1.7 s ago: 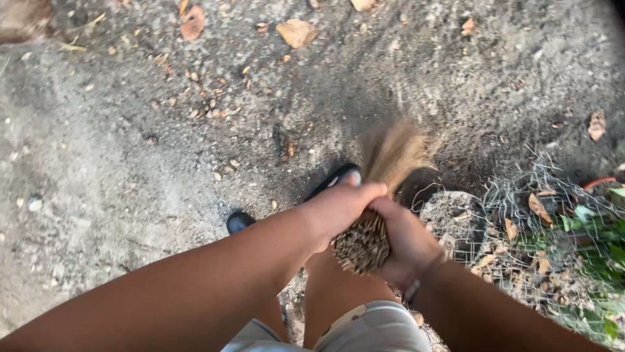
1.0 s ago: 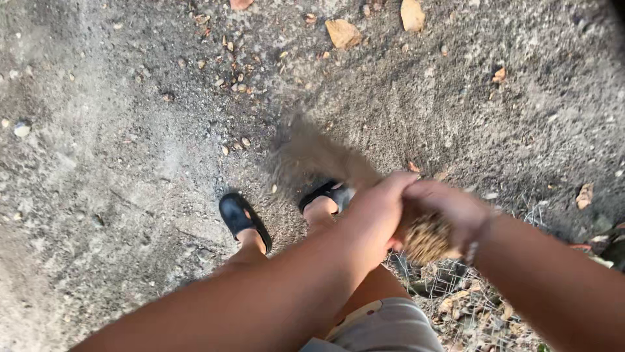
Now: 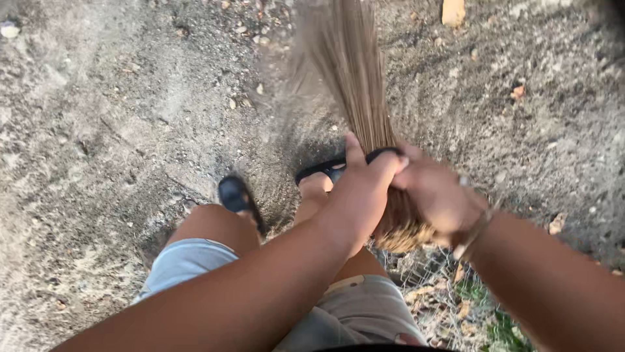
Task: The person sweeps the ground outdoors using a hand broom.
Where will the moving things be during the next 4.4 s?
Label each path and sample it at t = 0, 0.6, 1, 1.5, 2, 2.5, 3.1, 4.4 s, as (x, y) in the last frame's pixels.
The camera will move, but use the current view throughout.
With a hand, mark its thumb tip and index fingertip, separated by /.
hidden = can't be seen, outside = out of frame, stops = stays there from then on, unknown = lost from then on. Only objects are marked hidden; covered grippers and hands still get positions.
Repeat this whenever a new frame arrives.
stick hand broom: (369, 122) (281, 88) (183, 85) outside outside outside outside outside
left hand: (392, 154)/(348, 151) (316, 92)/(330, 109) (197, 93)/(191, 104) outside/(325, 11) outside outside outside outside
right hand: (380, 170)/(364, 164) (321, 114)/(312, 131) (224, 114)/(214, 124) (295, 19)/(280, 40) outside/(327, 28) outside outside outside

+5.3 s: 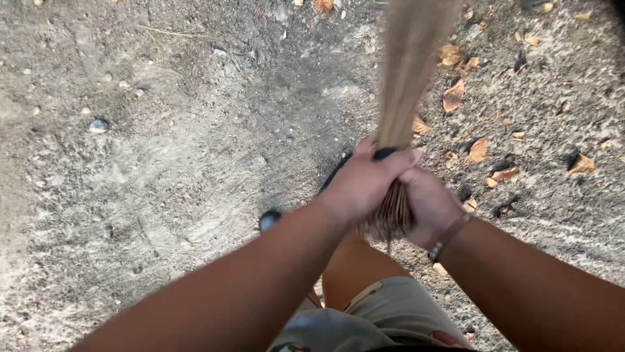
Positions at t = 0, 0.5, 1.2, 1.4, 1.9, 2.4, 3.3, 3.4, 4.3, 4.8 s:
stick hand broom: (397, 127) (424, 130) (200, 71) (290, 19) (72, 30) outside outside outside outside outside
left hand: (413, 161)/(385, 145) (441, 152)/(436, 169) (232, 66)/(246, 91) (305, 31)/(315, 58) (104, 7)/(123, 41) outside outside outside outside outside
right hand: (389, 163)/(368, 165) (422, 160)/(401, 165) (230, 92)/(223, 118) (295, 50)/(283, 67) (122, 41)/(117, 64) outside outside outside outside outside

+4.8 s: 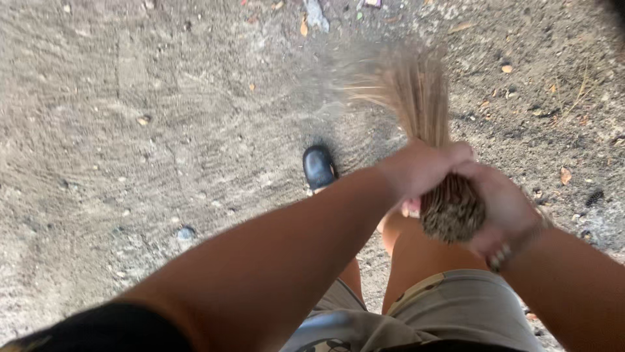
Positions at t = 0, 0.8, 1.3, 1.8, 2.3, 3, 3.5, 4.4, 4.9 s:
stick hand broom: (430, 135) outside (561, 38) outside outside outside outside outside outside
left hand: (466, 152)/(448, 166) outside/(600, 29) outside/(555, 73) outside outside outside outside outside outside
right hand: (445, 163)/(416, 168) (577, 98)/(569, 57) (608, 71)/(566, 94) outside outside outside outside outside outside

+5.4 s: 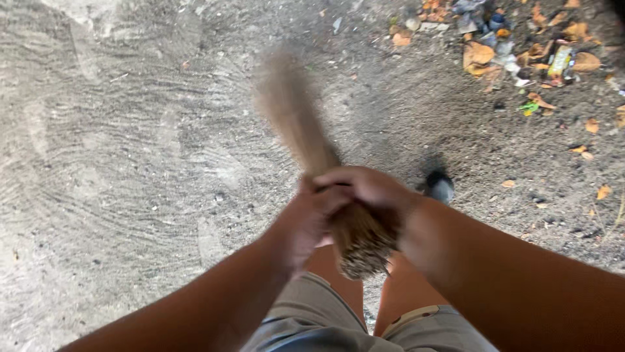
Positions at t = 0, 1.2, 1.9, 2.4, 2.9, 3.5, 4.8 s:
stick hand broom: (320, 161) (555, 79) (540, 78) (552, 70) outside (355, 18) outside
left hand: (350, 186)/(343, 180) (576, 113)/(552, 111) (585, 104)/(553, 103) outside outside outside/(378, 24) outside
right hand: (333, 176)/(321, 194) (555, 104)/(527, 114) (554, 102)/(520, 114) (571, 107)/(538, 125) outside/(611, 14) (369, 41)/(351, 66) outside

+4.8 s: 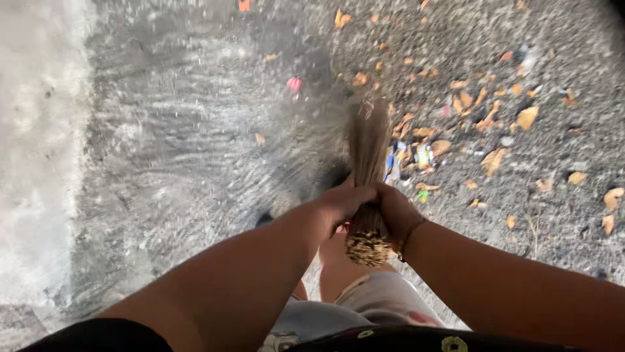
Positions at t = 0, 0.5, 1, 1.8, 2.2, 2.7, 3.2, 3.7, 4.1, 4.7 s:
stick hand broom: (369, 174) (344, 191) (428, 143) (389, 178) (369, 172) (425, 135) (468, 48) (405, 104) (476, 35) (433, 203)
blue plastic wrapper: (391, 161) (391, 161) (391, 161) (391, 161) (391, 151) (446, 27) (439, 25) stops
long grey-blue strip: hidden hidden hidden (429, 127) (442, 145) (476, 76) (486, 1) (471, 19) stops
left hand: (374, 198)/(370, 198) (382, 200)/(389, 210) (433, 166)/(421, 166) (381, 195)/(364, 206) (355, 189)/(344, 189) (407, 130)/(413, 121) (453, 72)/(434, 85) (405, 82)/(390, 90) (461, 55)/(442, 61) (428, 207)/(411, 210)
right hand: (367, 189)/(352, 200) (367, 196)/(356, 213) (437, 154)/(407, 162) (385, 184)/(371, 165) (361, 173)/(351, 155) (414, 124)/(407, 108) (457, 60)/(444, 45) (412, 86)/(411, 67) (450, 50)/(450, 38) (426, 198)/(427, 179)

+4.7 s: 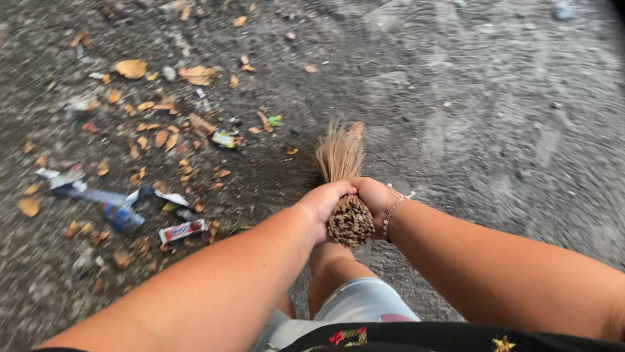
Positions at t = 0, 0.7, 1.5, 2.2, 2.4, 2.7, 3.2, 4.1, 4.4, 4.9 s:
stick hand broom: (344, 178) (380, 134) (285, 141) (106, 169) (77, 153) (228, 83) (116, 147) (194, 58) (179, 11) outside
pale triangular dry leaf: (355, 129) (273, 149) (163, 176) (150, 196) (147, 201) (143, 208) stops
left hand: (355, 187)/(366, 198) (381, 150)/(359, 140) (312, 145)/(286, 147) (128, 159)/(130, 173) (93, 148)/(99, 156) (224, 98)/(226, 96) (116, 141)/(126, 152) (174, 47)/(198, 69) (189, 20)/(221, 48) outside/(243, 19)
right hand: (339, 182)/(325, 194) (374, 145)/(354, 155) (297, 145)/(287, 163) (120, 168)/(114, 189) (93, 159)/(91, 179) (215, 95)/(203, 109) (133, 155)/(131, 172) (199, 72)/(199, 90) (202, 12)/(196, 34) outside/(296, 12)

